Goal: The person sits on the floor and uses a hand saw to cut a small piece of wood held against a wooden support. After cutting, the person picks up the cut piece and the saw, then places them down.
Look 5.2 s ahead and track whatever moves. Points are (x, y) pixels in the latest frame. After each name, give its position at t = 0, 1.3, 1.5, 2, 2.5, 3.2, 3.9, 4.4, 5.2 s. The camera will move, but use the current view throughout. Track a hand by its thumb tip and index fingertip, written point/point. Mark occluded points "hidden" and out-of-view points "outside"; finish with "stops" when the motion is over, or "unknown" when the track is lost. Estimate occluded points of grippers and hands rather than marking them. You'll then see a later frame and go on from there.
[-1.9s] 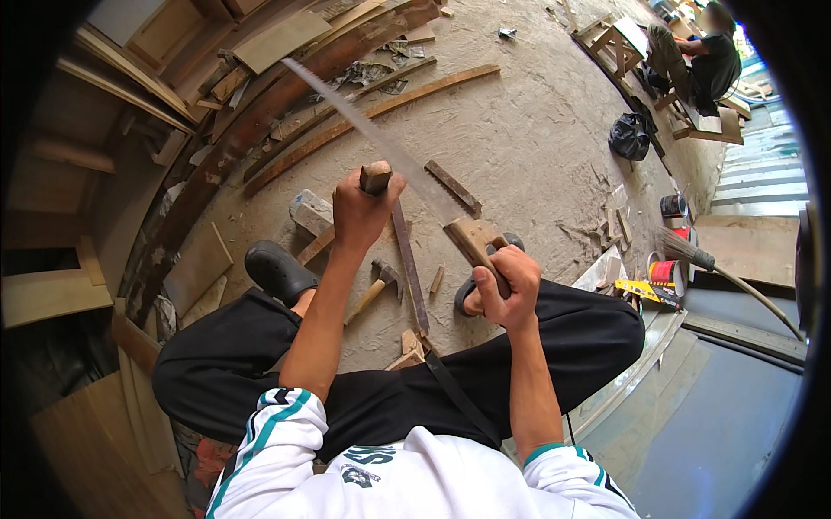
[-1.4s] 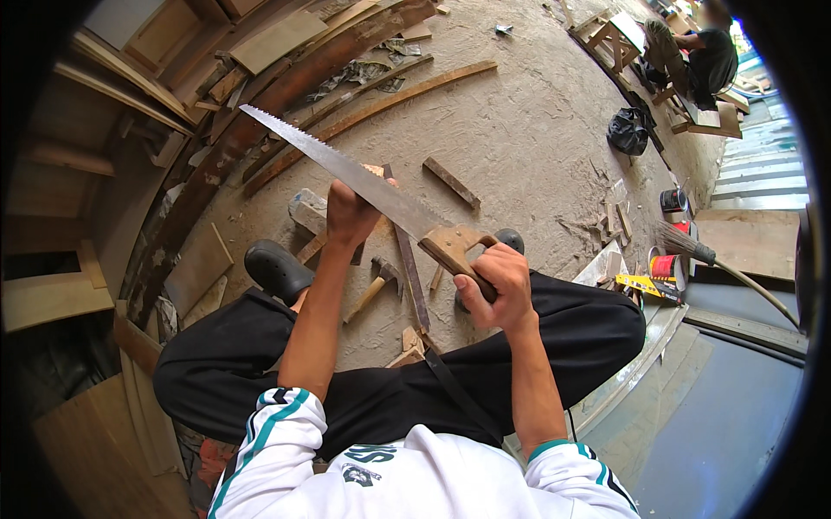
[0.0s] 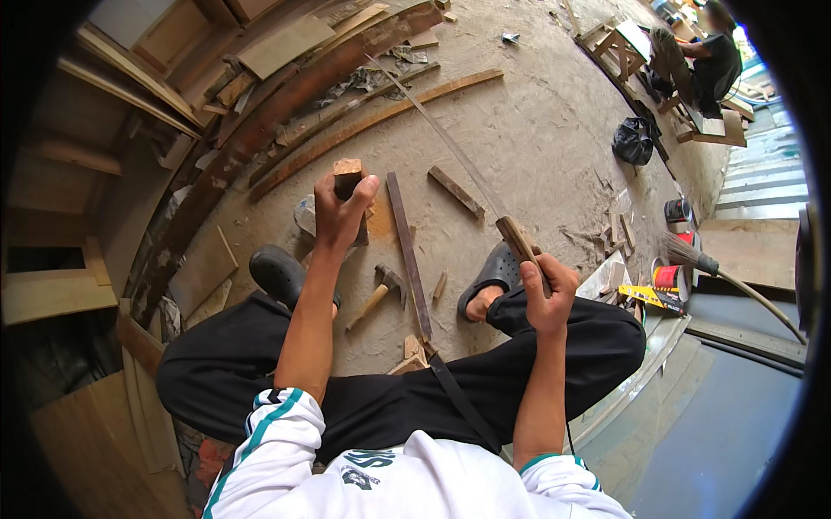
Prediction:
hand saw with wooden handle: (465, 163) (527, 201) (526, 198) (525, 199) (518, 194) (513, 194) (481, 200) (488, 194) (479, 204)
short brown wood block: (348, 188) (449, 205) (443, 206) (456, 200) (451, 211) (456, 213) (422, 204) (433, 211) (422, 212)
short brown wood block: (456, 192) (456, 192) (456, 192) (456, 192) (465, 199) (474, 199) (433, 204) (445, 210) (436, 209)
left hand: (371, 176)/(366, 188) (450, 185)/(411, 194) (448, 191)/(407, 194) (459, 185)/(418, 184) (458, 189)/(419, 186) (470, 198)/(458, 186) (436, 186)/(426, 179) (427, 177)/(405, 148) (397, 166)/(379, 151)
right hand: (522, 263)/(531, 277) (541, 241)/(531, 261) (540, 238)/(531, 258) (535, 239)/(528, 260) (530, 234)/(522, 258) (501, 243)/(508, 238) (478, 247)/(487, 239) (475, 260)/(486, 238) (482, 245)/(489, 242)

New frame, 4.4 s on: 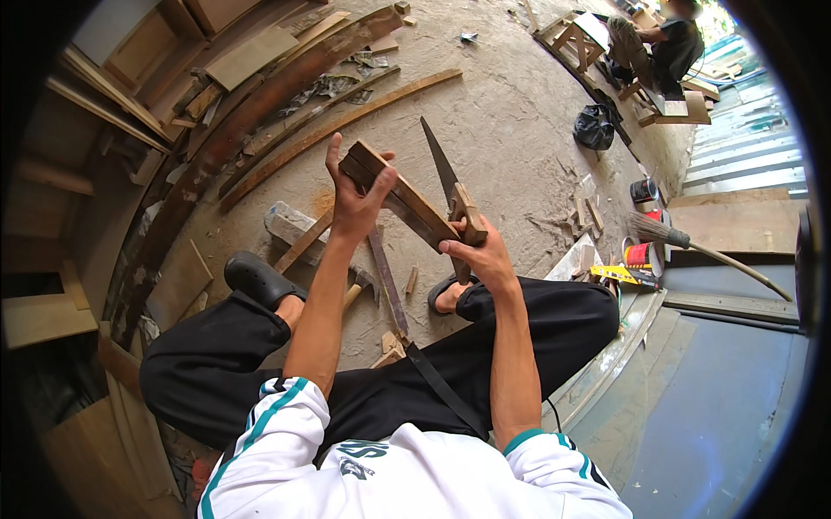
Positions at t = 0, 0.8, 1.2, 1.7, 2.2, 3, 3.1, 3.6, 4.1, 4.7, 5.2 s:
hand saw with wooden handle: (449, 182) (441, 192) (441, 190) (439, 192) (436, 199) (455, 204) (462, 209) (510, 214) (495, 211) (491, 211) (471, 203)
short brown wood block: (397, 202) (388, 202) (388, 202) (387, 204) (386, 208) (406, 208) (412, 212) (407, 235) (423, 207) (403, 192) (403, 192)
short brown wood block: (406, 193) (396, 193) (395, 192) (393, 195) (393, 199) (413, 199) (418, 203) (414, 232) (428, 206) (428, 192) (428, 192)
left hand: (389, 169)/(367, 144) (360, 160)/(342, 149) (357, 161)/(341, 151) (355, 163)/(339, 154) (357, 166)/(343, 159) (397, 183)/(395, 184) (405, 188)/(401, 189) (413, 221)/(391, 220) (432, 200)/(407, 193) (390, 229)/(371, 222) (380, 247)/(359, 245)
right hand: (441, 245)/(451, 225) (447, 231)/(453, 228) (447, 228)/(455, 227) (438, 238)/(449, 233) (434, 243)/(447, 234) (442, 241)/(456, 238) (444, 243)/(458, 243) (484, 228)/(486, 242) (478, 232)/(481, 247) (473, 232)/(478, 246) (442, 243)/(460, 249)

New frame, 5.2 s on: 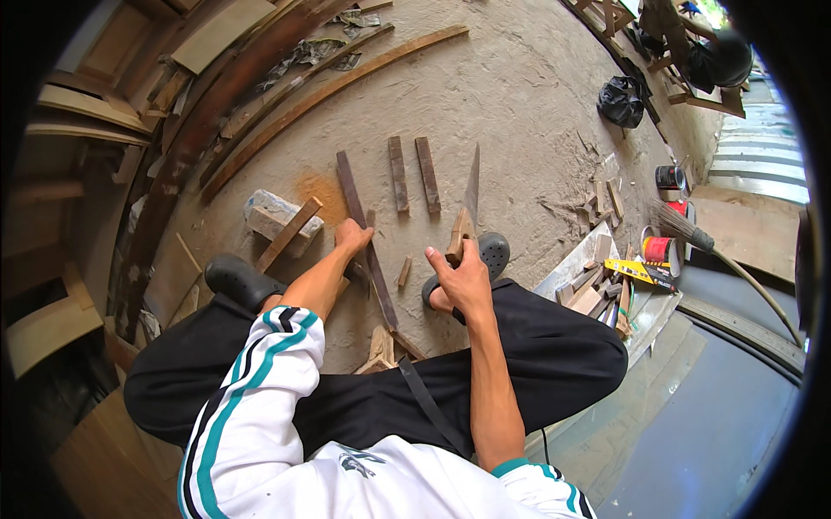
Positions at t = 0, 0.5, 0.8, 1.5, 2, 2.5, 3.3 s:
hand saw with wooden handle: (470, 204) (405, 189) (355, 204) (411, 190) (434, 187) (440, 182) (394, 195)
long dark flat strip: (367, 241) (333, 218) (248, 264) (275, 294) (278, 276) (301, 257) (324, 247)
left hand: (374, 230)/(353, 227) (347, 200)/(346, 200) (270, 227)/(269, 223) (281, 262)/(283, 270) (299, 254)/(303, 254) (307, 246)/(314, 245) (338, 237)/(348, 233)
right hand: (433, 249)/(456, 252) (376, 240)/(404, 229) (335, 239)/(367, 222) (398, 243)/(418, 229) (432, 229)/(450, 226) (438, 225)/(454, 224) (345, 230)/(351, 218)

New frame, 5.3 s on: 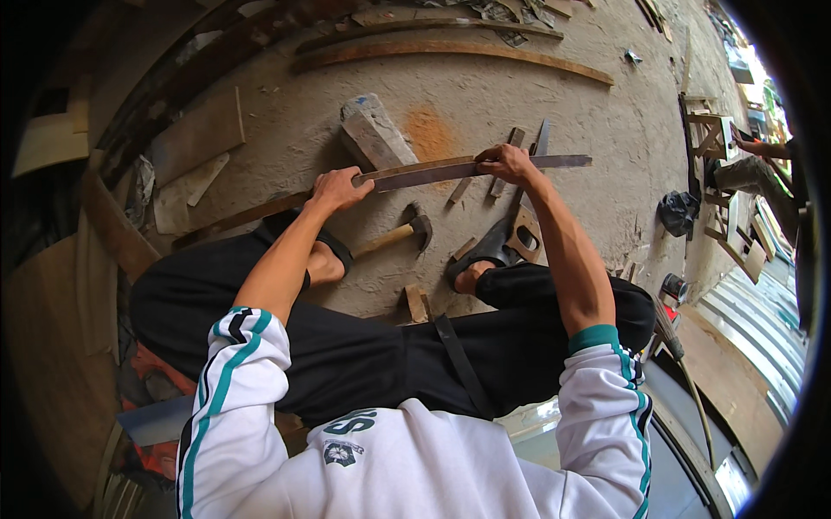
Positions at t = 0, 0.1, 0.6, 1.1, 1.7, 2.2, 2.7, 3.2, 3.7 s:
long dark flat strip: (478, 167) (480, 163) (480, 164) (480, 164) (491, 177) (532, 177) (487, 123) (504, 124) (411, 161)
long brown wooden slat: (335, 189) (338, 184) (338, 185) (337, 185) (336, 184) (333, 179) (335, 171) (340, 164) (346, 164)
left hand: (373, 183)/(359, 174) (374, 180)/(362, 173) (373, 180)/(362, 172) (374, 180)/(363, 173) (375, 178)/(364, 174) (366, 171)/(353, 160) (366, 165)/(355, 160) (375, 153)/(362, 148) (379, 153)/(363, 146)
right hand: (479, 168)/(479, 160) (479, 165)/(479, 157) (480, 162)/(480, 157) (479, 162)/(483, 157) (487, 173)/(490, 168) (510, 176)/(518, 173) (483, 120)/(478, 112) (506, 125)/(509, 113) (410, 169)/(419, 153)

